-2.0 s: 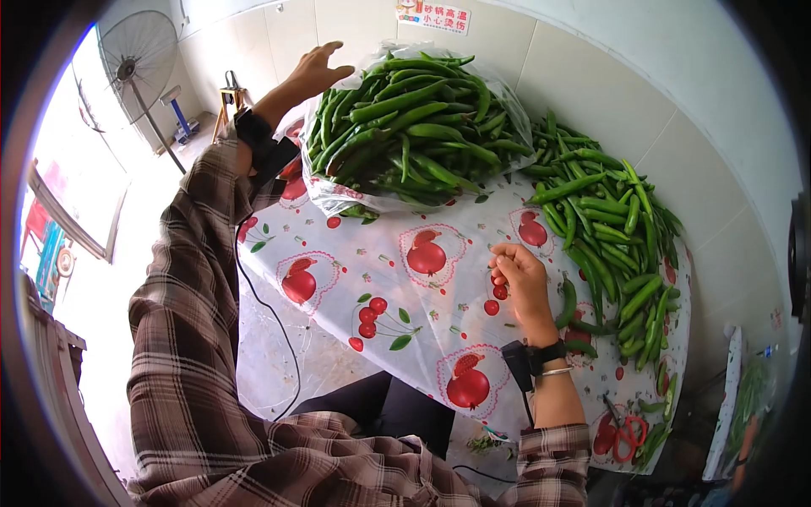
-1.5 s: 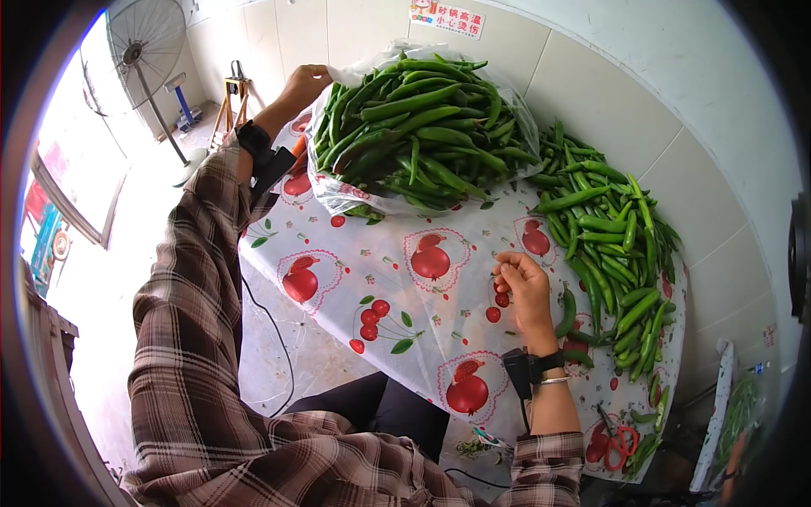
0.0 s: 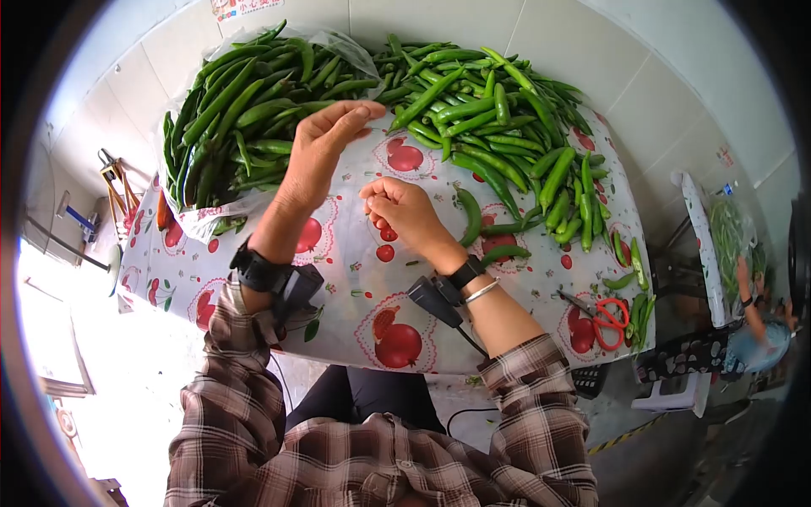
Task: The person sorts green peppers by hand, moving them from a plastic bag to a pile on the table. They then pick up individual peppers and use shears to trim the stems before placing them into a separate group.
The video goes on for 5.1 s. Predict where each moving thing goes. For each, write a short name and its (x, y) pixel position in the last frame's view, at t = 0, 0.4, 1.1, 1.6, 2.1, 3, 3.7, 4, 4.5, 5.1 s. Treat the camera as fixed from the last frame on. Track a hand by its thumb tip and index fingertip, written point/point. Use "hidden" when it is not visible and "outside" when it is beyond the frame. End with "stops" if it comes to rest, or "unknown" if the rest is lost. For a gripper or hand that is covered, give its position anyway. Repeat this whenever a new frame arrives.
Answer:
light green pepper: (556, 177) (556, 177) hidden hidden (450, 149) (366, 175) (371, 173) (378, 173) (369, 173) (376, 180)
left hand: (364, 114)/(381, 115) (329, 132)/(331, 156) (331, 140)/(336, 162) (333, 141)/(339, 163) (348, 146)/(356, 161) (361, 153)/(372, 156) (373, 165)/(381, 158) (376, 165)/(389, 161) (368, 155)/(382, 160) (367, 155)/(378, 160)
right hand: (373, 201)/(365, 201) (373, 197)/(364, 196) (499, 168)/(504, 157) (501, 177)/(506, 168) (470, 174)/(473, 169) (395, 198)/(401, 194) (396, 198)/(402, 202) (399, 196)/(406, 201) (440, 162)/(427, 178) (617, 275)/(617, 265)

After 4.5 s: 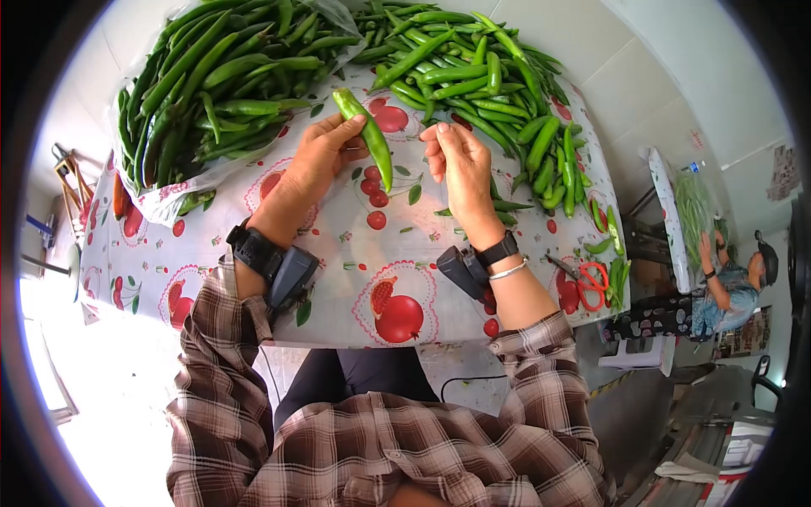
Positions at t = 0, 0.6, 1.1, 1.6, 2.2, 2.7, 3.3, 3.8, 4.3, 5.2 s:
light green pepper: (369, 133) (371, 136) (521, 229) (551, 275) (579, 312) (589, 302) (591, 295) (590, 294) (588, 292) (432, 145)
red-handled scissors: (584, 280) (584, 280) (584, 283) (598, 332) (580, 368) (580, 355) (584, 348) (580, 346) (597, 329) (579, 320)
left hand: (361, 115)/(373, 120) (357, 115)/(368, 120) (523, 206)/(525, 229) (554, 271)/(563, 262) (581, 316)/(579, 322) (584, 315)/(576, 319) (579, 312)/(562, 319) (580, 310)/(559, 318) (581, 306)/(561, 318) (443, 164)/(452, 157)
right hand: (442, 125)/(426, 140) (604, 242)/(603, 233) (594, 293)/(591, 270) (587, 338)/(589, 334) (557, 372)/(575, 348) (570, 349)/(562, 344) (585, 341)/(561, 341) (584, 337)/(561, 342) (604, 318)/(581, 332) (578, 312)/(585, 329)

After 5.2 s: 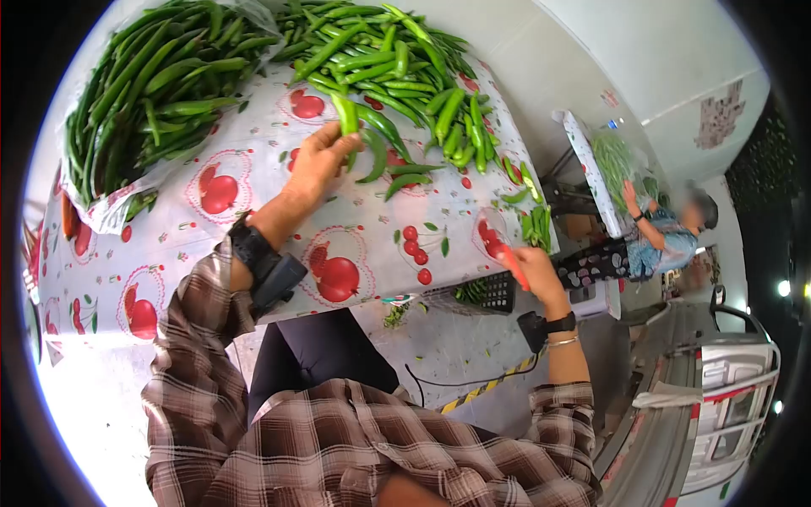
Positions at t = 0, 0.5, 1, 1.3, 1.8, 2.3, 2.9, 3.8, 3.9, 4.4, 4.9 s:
light green pepper: (347, 120) (345, 123) (313, 111) (267, 110) (260, 110) (263, 108) (267, 109) (293, 124) (282, 135) (277, 159) (278, 152)
red-handled scissors: (507, 259) (523, 223) (508, 224) (505, 225) (497, 224) (486, 222) stops
long dark green pepper: (383, 128) (383, 128) (383, 128) (383, 128) (383, 128) (383, 128) (374, 121) (307, 88) (288, 91) (276, 108) (278, 98)
curved green pepper: (378, 156) (378, 156) (378, 156) (378, 156) (378, 156) (378, 156) (375, 147) (327, 152) (305, 157) hidden hidden
small green pepper: (405, 181) (405, 181) (405, 181) (405, 181) (405, 181) (405, 181) (405, 181) (405, 181) (405, 181) (405, 181) (388, 185)
left hand: (358, 135)/(365, 130) (362, 144)/(371, 131) (325, 122)/(332, 118) (278, 113)/(286, 112) (269, 112)/(279, 108) (274, 113)/(283, 111) (279, 116)/(288, 114) (300, 119)/(318, 117) (293, 111)/(314, 114) (286, 117)/(296, 122) (295, 121)/(298, 121)
right hand: (505, 254)/(517, 271) (523, 217)/(533, 233) (518, 216)/(526, 232) (515, 219)/(525, 224) (424, 132)/(421, 140) (383, 109)/(378, 110) (370, 155)/(382, 110) (308, 121)/(306, 109) (294, 127)/(294, 111) (418, 180)/(401, 158) (406, 194)/(412, 177)

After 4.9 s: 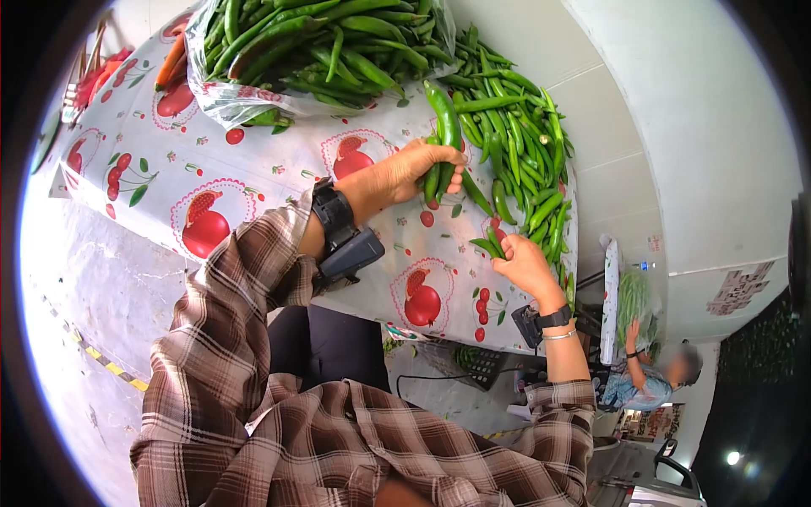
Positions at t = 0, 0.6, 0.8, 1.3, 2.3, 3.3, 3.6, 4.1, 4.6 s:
light green pepper: (432, 171) (431, 170) (430, 166) (431, 165) (425, 142) (411, 116) (417, 117) (425, 120) hidden
long dark green pepper: (447, 123) (444, 124) (441, 120) (442, 119) (439, 116) (418, 95) (427, 96) (437, 101) outside
slim dark green pepper: (495, 242) (482, 218) (482, 216) (474, 190) (483, 184) (436, 162) (437, 175) (436, 183) hidden
small green pepper: (484, 246) (463, 228) (463, 228) (481, 232) (443, 173) hidden hidden hidden hidden
left hand: (465, 158)/(463, 158) (470, 145)/(462, 156) (467, 141)/(460, 154) (468, 139)/(458, 155) (462, 153)/(458, 153) (448, 125)/(451, 131) (455, 139)/(455, 142) (459, 149)/(457, 147) (410, 9)/(407, 1)
right hand: (496, 262)/(505, 250) (474, 228)/(492, 225) (470, 228)/(497, 226) (474, 209)/(488, 208) (488, 181)/(484, 193) (494, 152)/(473, 161) (494, 163)/(478, 174) (490, 169)/(473, 181) (481, 172)/(471, 181)

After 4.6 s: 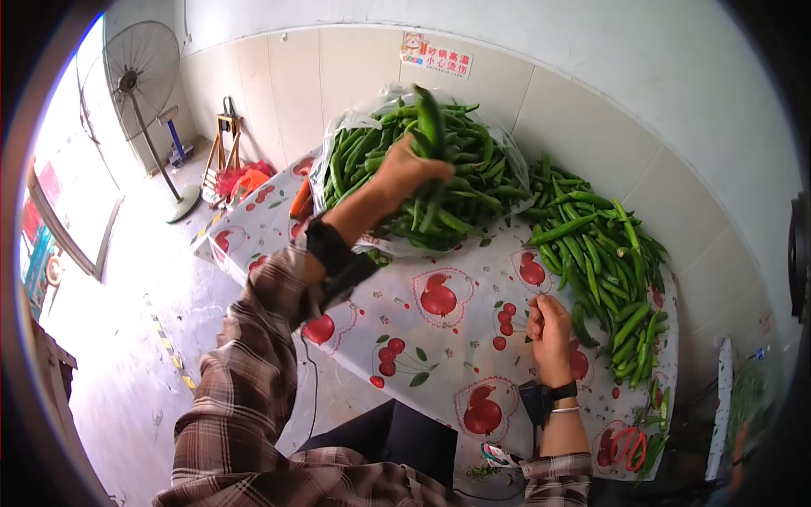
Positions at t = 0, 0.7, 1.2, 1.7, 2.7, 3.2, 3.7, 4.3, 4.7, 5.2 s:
light green pepper: hidden hidden (295, 108) (292, 146) (314, 132) (310, 134) (317, 130) hidden hidden hidden
long dark green pepper: (431, 123) (376, 79) (304, 97) (298, 133) (321, 120) (314, 121) (323, 117) (342, 117) (337, 128) (339, 131)
left hand: (447, 169)/(445, 161) (382, 115)/(377, 113) (321, 120)/(327, 126) (318, 151)/(324, 154) (343, 139)/(346, 146) (339, 141)/(334, 142) (344, 143)/(334, 137) (347, 150)/(330, 129) stops

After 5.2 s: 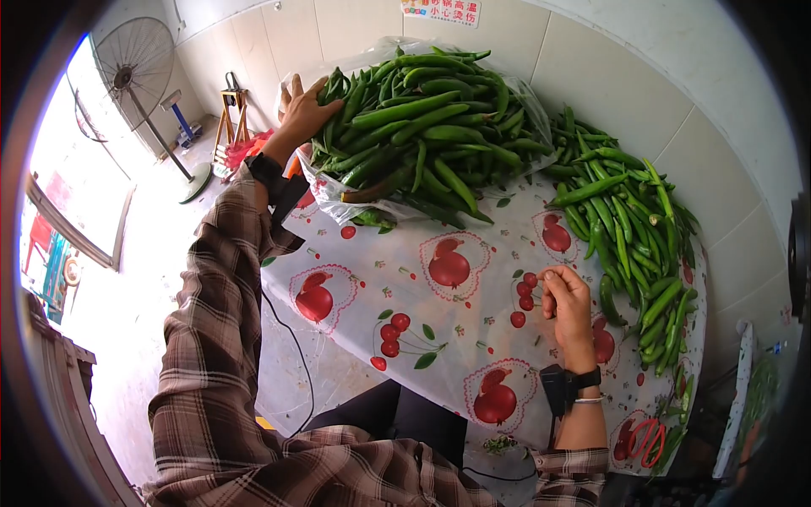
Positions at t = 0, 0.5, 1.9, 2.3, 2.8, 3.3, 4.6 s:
brownish green pepper: (375, 189) (375, 189) (375, 189) (375, 189) (375, 189) (375, 189) (385, 202)
left hand: (342, 103)/(324, 89) (345, 100)/(315, 86) (286, 155)/(298, 148) (296, 170)/(313, 155) (295, 174)/(302, 170) (294, 183)/(303, 184) (357, 234)/(356, 211)

